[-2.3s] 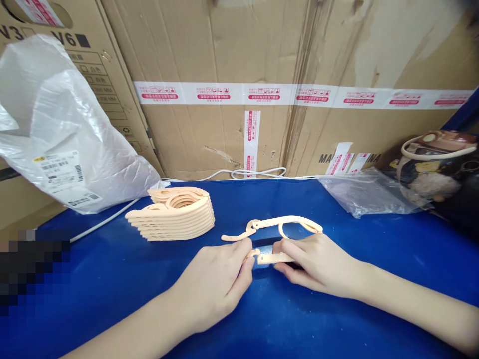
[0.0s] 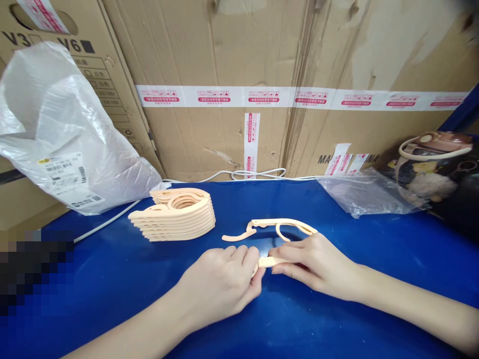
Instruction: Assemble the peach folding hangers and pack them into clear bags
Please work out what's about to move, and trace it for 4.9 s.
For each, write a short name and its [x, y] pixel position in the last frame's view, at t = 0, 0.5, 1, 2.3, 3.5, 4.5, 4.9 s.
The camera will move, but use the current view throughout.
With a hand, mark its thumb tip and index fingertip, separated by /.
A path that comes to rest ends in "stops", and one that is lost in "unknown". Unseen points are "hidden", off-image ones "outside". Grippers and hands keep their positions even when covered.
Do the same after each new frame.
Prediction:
peach folding hanger body: [290, 239] [287, 248] [292, 246] [295, 257] [287, 281] [249, 260] [247, 243]
peach hanger hook: [255, 268] hidden hidden [268, 273] hidden [262, 238] [256, 227]
peach hanger hook: [245, 233] [245, 233] [245, 233] [245, 233] [245, 233] [291, 208] [288, 216]
left hand: [259, 265]/[248, 276] [264, 279]/[254, 284] [267, 282]/[251, 284] [246, 273]/[279, 278] [260, 300]/[280, 296] [244, 245]/[249, 246] [242, 234]/[247, 233]
right hand: [277, 269]/[270, 270] [277, 282]/[269, 269] [285, 222]/[285, 212] [291, 218]/[284, 213] [277, 252]/[271, 252] [298, 183]/[296, 190] [288, 214]/[281, 218]

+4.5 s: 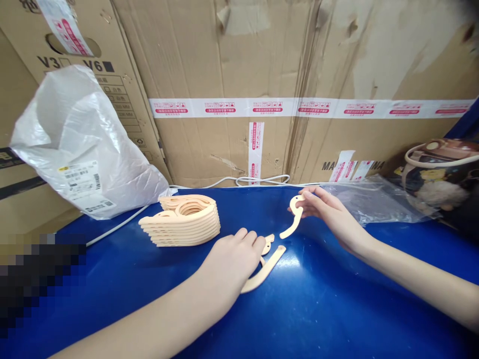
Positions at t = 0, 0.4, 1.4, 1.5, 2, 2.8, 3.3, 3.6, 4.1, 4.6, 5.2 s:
peach folding hanger body: [254, 267] [251, 250] [255, 244] [256, 243] [256, 246] [259, 262] [262, 267] [256, 278] [260, 269] [269, 269] [280, 264]
peach hanger hook: [266, 245] [261, 234] hidden hidden hidden [254, 254] [258, 249] hidden hidden hidden [263, 267]
peach hanger hook: [296, 216] [292, 224] [284, 243] [288, 243] [291, 249] [296, 258] [282, 240] [284, 289] [279, 269] [276, 253] [269, 251]
left hand: [249, 252]/[254, 253] [246, 241]/[252, 240] [274, 256]/[271, 256] [273, 255]/[270, 255] [275, 260]/[277, 252] [259, 257]/[266, 257] [262, 250]/[267, 245] [263, 249]/[267, 241] [266, 248]/[266, 247] [245, 250]/[266, 251] [272, 287]/[273, 234]
right hand: [302, 191]/[300, 197] [292, 222]/[286, 226] [284, 245]/[297, 260] [282, 252]/[295, 260] [286, 256]/[296, 260] [294, 270]/[290, 269] [306, 252]/[287, 265] [296, 324]/[295, 319] [305, 279]/[281, 289] [295, 243]/[290, 245] [290, 291]/[270, 247]

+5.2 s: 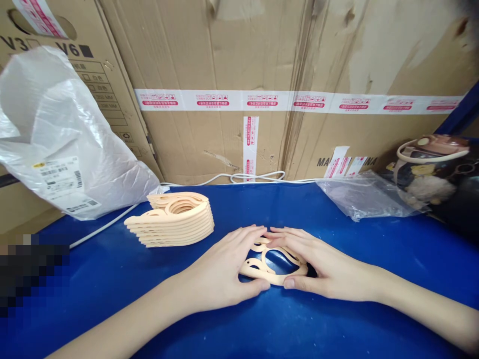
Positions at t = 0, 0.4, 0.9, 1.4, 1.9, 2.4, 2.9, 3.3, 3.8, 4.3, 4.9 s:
peach folding hanger body: [275, 262] [273, 248] [274, 251] [271, 255] [217, 236] [233, 233] [249, 233] [269, 252] [270, 259] [274, 255] [214, 195]
peach hanger hook: [257, 265] [258, 253] [256, 259] [253, 264] [240, 254] [224, 243] [242, 242] [259, 260] [256, 266] [257, 264] [184, 204]
peach hanger hook: [263, 249] [264, 237] [263, 239] [260, 245] [249, 240] [236, 235] [252, 237] [260, 246] [261, 249] [262, 244] [202, 186]
left hand: [267, 286]/[269, 232] [277, 275]/[272, 227] [276, 284]/[270, 230] [274, 287]/[273, 234] [226, 210]/[233, 193] [229, 272]/[229, 237] [259, 256]/[247, 244] [247, 274]/[265, 246] [269, 286]/[268, 242] [272, 290]/[266, 236] [207, 220]/[205, 170]
right hand: [285, 290]/[265, 245] [287, 234]/[290, 240] [293, 238]/[298, 254] [290, 240]/[298, 258] [289, 250]/[271, 230] [283, 258]/[268, 240] [285, 277]/[264, 259] [291, 254]/[275, 241] [287, 247]/[282, 241] [288, 246]/[296, 257] [288, 255]/[273, 222]

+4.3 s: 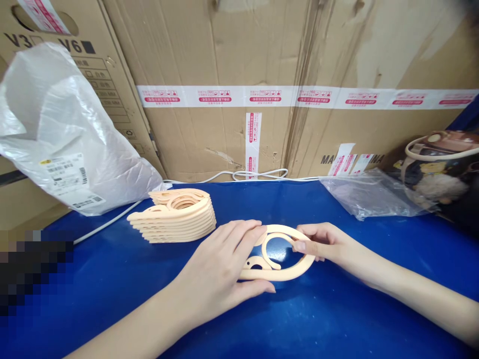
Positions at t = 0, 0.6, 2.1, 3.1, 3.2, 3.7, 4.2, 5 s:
peach folding hanger body: [275, 253] [216, 193] [175, 201] [178, 201] [176, 200] stops
peach hanger hook: [258, 262] [185, 201] hidden hidden [158, 206] stops
peach hanger hook: [264, 242] [204, 183] [165, 197] [169, 196] [167, 197] stops
left hand: [273, 288]/[268, 234] [209, 217]/[207, 167] [180, 207]/[182, 174] [186, 209]/[194, 174] [173, 186]/[178, 166] [155, 193]/[154, 189] [153, 195]/[156, 191] [223, 220]/[238, 187]
right hand: [290, 245]/[298, 256] [290, 253]/[275, 220] [289, 262]/[272, 226] unknown

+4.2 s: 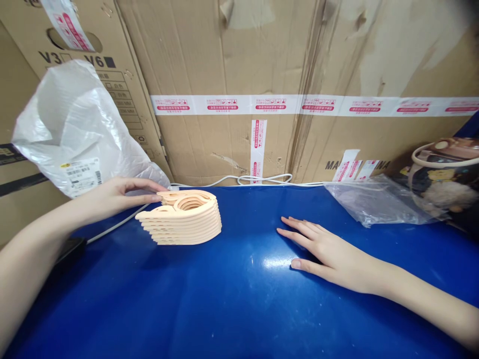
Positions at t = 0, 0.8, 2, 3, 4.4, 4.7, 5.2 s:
left hand: [164, 198]/[166, 193] [232, 222]/[246, 192] [263, 260]/[258, 229] [262, 263]/[258, 234] [140, 213]/[138, 169] [138, 217]/[142, 185] [137, 220]/[125, 177]

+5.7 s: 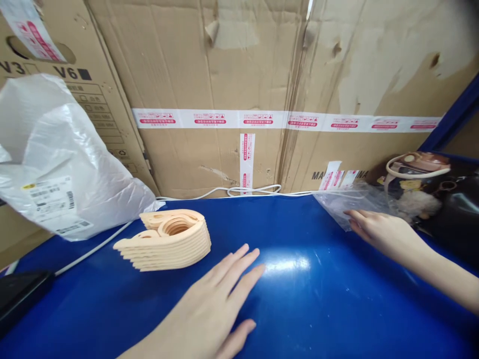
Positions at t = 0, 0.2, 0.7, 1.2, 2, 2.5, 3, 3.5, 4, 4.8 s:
peach folding hanger body: [168, 228] [168, 228] [168, 228] [168, 228] [168, 228] [168, 228] [168, 228] [168, 228] [169, 228] [262, 263]
peach hanger hook: [149, 234] [149, 234] [149, 234] [149, 234] [149, 234] [149, 234] [149, 234] [149, 234] [149, 239] [243, 278]
peach hanger hook: [161, 223] [161, 223] [161, 223] [161, 223] [161, 223] [161, 223] [161, 223] [161, 224] [161, 224] [251, 248]
clear plastic bag: [352, 207] [356, 208] [337, 242] [299, 314] [296, 313] [292, 312] [286, 307] [277, 291] [272, 294] [279, 320]
left hand: [249, 316]/[270, 268] [269, 319]/[269, 274] [228, 272]/[249, 256] [227, 275]/[246, 258] [263, 338]/[250, 254] [269, 346]/[251, 255] [258, 328]/[247, 253] [192, 308]/[200, 218] [157, 234]/[168, 209] [265, 314]/[257, 236]

